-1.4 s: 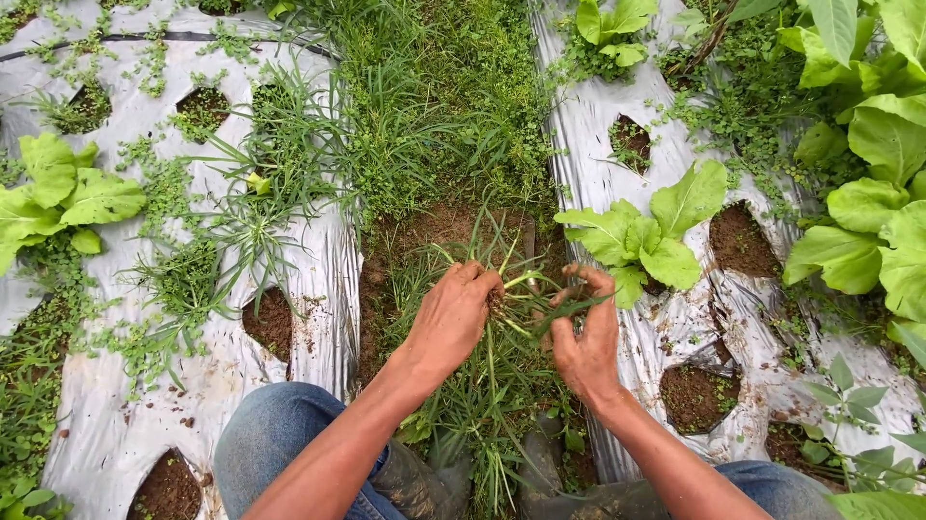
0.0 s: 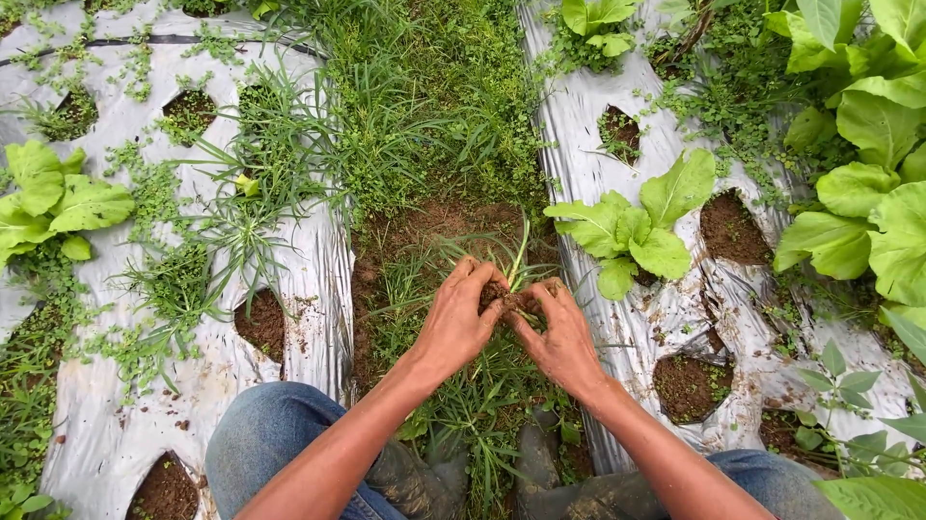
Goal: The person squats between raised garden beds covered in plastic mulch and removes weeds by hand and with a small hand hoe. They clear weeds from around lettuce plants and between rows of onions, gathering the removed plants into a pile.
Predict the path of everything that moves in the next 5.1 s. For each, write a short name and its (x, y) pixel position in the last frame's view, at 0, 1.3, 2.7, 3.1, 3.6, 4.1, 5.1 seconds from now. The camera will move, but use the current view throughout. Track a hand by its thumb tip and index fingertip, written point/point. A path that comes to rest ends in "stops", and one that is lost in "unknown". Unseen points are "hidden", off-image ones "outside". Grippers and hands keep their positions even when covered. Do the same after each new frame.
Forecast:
grass weed clump with soil-covered roots: (505, 293) (509, 294) (509, 298) (509, 297) (510, 298) (509, 295) (525, 286)
left hand: (496, 309)/(504, 292) (495, 307)/(502, 288) (499, 315)/(510, 298) (501, 315)/(510, 291) (498, 314)/(510, 294) (487, 302)/(502, 290) (542, 329)/(518, 272)
right hand: (510, 314)/(513, 298) (514, 312)/(511, 295) (522, 308)/(515, 299) (526, 300)/(517, 296) (525, 305)/(515, 297) (504, 317)/(514, 269) (522, 310)/(533, 294)

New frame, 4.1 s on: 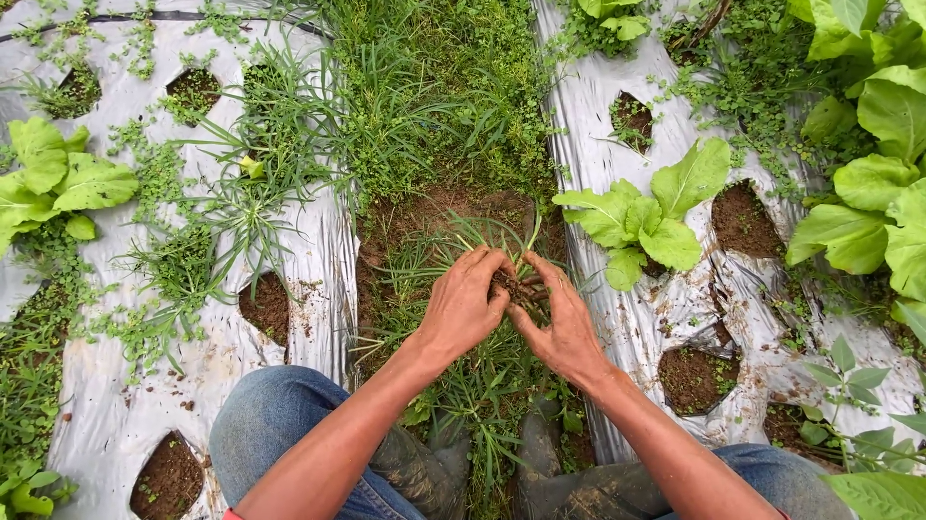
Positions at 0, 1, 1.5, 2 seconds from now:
grass weed clump with soil-covered roots: (517, 283) (534, 274) (521, 278) (504, 246)
left hand: (494, 290)/(510, 278) (551, 318)/(527, 260) (525, 328)/(514, 246) (501, 267)/(485, 223)
right hand: (511, 305)/(522, 257) (529, 299)/(540, 283) (539, 306)/(528, 276) (548, 279)/(541, 261)

